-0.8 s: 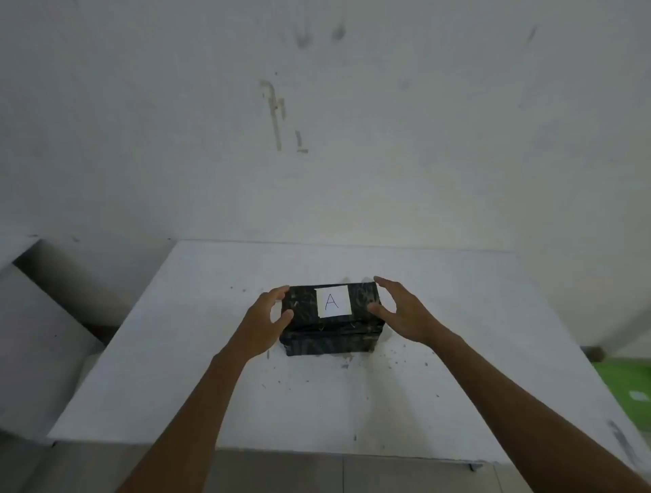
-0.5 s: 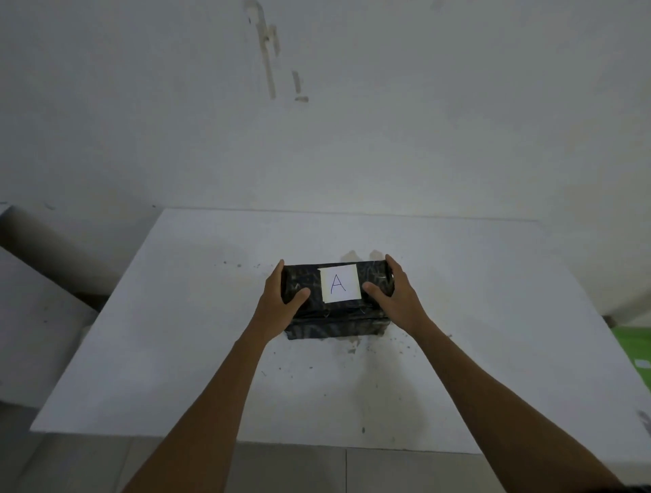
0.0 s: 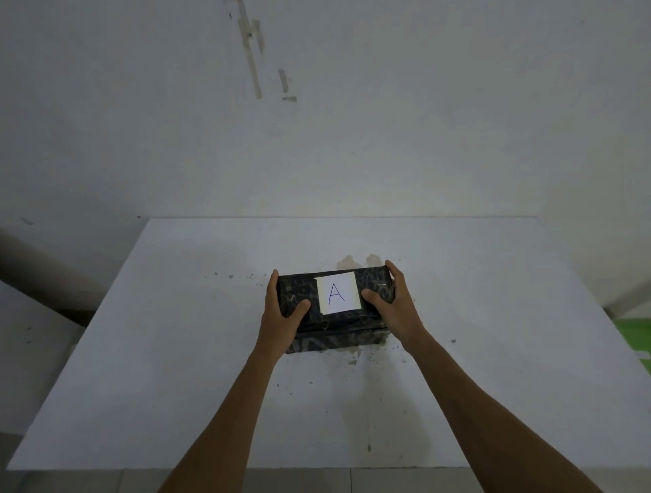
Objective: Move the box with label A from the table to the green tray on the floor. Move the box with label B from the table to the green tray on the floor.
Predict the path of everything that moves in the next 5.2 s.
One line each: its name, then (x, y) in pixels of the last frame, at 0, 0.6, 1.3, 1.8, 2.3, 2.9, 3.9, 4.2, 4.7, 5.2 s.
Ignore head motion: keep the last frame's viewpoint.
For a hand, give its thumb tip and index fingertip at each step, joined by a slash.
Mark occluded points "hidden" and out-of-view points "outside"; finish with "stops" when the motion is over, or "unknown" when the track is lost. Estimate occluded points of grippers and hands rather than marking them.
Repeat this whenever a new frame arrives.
black box labeled A: (336, 298) (429, 319) outside outside outside (577, 313) (529, 342) stops
left hand: (307, 300)/(276, 270) (381, 302)/(360, 264) outside outside outside (562, 305)/(541, 293) (519, 338)/(508, 331) (579, 301)/(570, 296) outside/(648, 268) (541, 419)/(502, 396)
right hand: (364, 290)/(386, 263) (491, 317)/(512, 288) outside outside outside (602, 306)/(604, 296) (557, 338)/(558, 329) (612, 307)/(603, 296) outside (587, 358)/(543, 320)

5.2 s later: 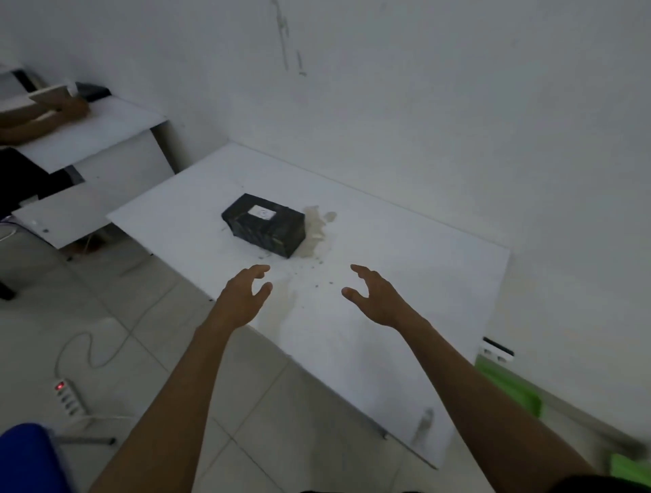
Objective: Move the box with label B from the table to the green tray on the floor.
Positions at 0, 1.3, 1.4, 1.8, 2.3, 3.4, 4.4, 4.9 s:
black box labeled B: (264, 224) (269, 225) (270, 227) (269, 221) (298, 255) outside outside outside
left hand: (271, 286)/(268, 271) (246, 205)/(248, 191) (247, 208)/(249, 193) (248, 204)/(252, 187) (279, 226)/(291, 205) outside outside outside
right hand: (344, 290)/(353, 267) (285, 218)/(303, 214) (286, 219)/(302, 215) (284, 212)/(303, 207) (314, 258)/(339, 254) outside outside outside

